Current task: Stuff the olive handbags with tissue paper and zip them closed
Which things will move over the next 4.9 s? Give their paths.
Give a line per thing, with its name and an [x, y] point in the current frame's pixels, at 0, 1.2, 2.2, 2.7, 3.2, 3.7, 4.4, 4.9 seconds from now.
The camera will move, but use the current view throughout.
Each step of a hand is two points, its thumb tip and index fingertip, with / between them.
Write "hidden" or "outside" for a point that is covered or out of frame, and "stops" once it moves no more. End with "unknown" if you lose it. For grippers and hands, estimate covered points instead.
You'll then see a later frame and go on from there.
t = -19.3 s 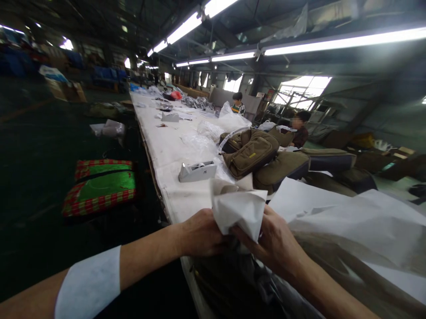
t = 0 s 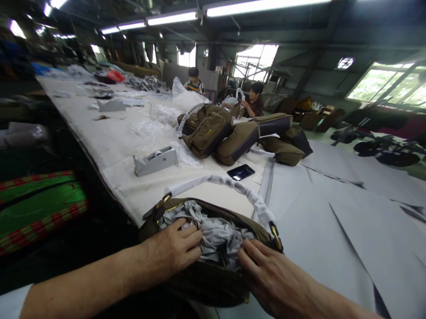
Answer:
olive handbag with white-wrapped handle: [208, 261] [207, 259] [211, 238] [215, 237] [213, 236] [212, 230] [212, 245] [213, 251]
crumpled white tissue paper: [213, 237] [182, 226] [222, 211] [222, 213] [241, 219] [237, 218] [228, 231] [216, 236]
left hand: [193, 258]/[196, 252] [150, 232]/[147, 206] [172, 207]/[168, 190] [208, 245]/[210, 237] [217, 240]/[225, 229] [223, 206]/[223, 199] [224, 214]/[220, 211] [269, 261]/[263, 251]
right hand: [244, 277]/[242, 267] [199, 239]/[194, 229] [177, 215]/[178, 211] [238, 255]/[239, 245] [251, 244]/[252, 244] [259, 233]/[259, 230] [229, 249]/[230, 244] [283, 250]/[281, 233]

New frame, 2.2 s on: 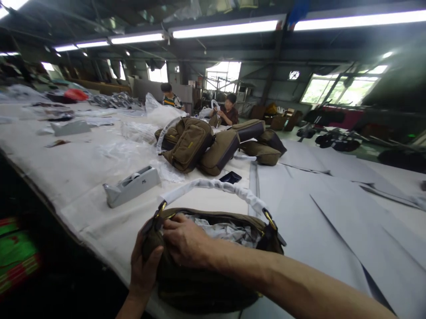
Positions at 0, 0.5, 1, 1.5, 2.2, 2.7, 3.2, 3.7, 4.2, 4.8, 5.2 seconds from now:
olive handbag with white-wrapped handle: [210, 266] [213, 264] [211, 265] [209, 257] [212, 274] [214, 284] [212, 284] [212, 281] [217, 299] [214, 301] [218, 292]
crumpled white tissue paper: [216, 232] [218, 237] [238, 240] [234, 239] [227, 257] [215, 274] [215, 274] [215, 274] [215, 274] [193, 279] [182, 265]
left hand: [159, 239]/[152, 220] [207, 276]/[208, 265] [216, 267]/[223, 251] [217, 223]/[216, 215] [219, 233]/[214, 230] [274, 276]/[266, 266] [275, 260]/[273, 259] [284, 256]/[285, 264] [275, 266]/[277, 277] [260, 284]/[259, 278] [256, 267]/[251, 266]
right hand: [166, 248]/[167, 243] [242, 278]/[240, 266] [254, 263]/[254, 261] [259, 247]/[257, 243] [231, 274]/[231, 267] [285, 260]/[279, 240] [285, 256]/[278, 244] [280, 260]/[278, 249] [284, 268]/[284, 260] [283, 262]/[285, 258] [282, 255]/[289, 258]

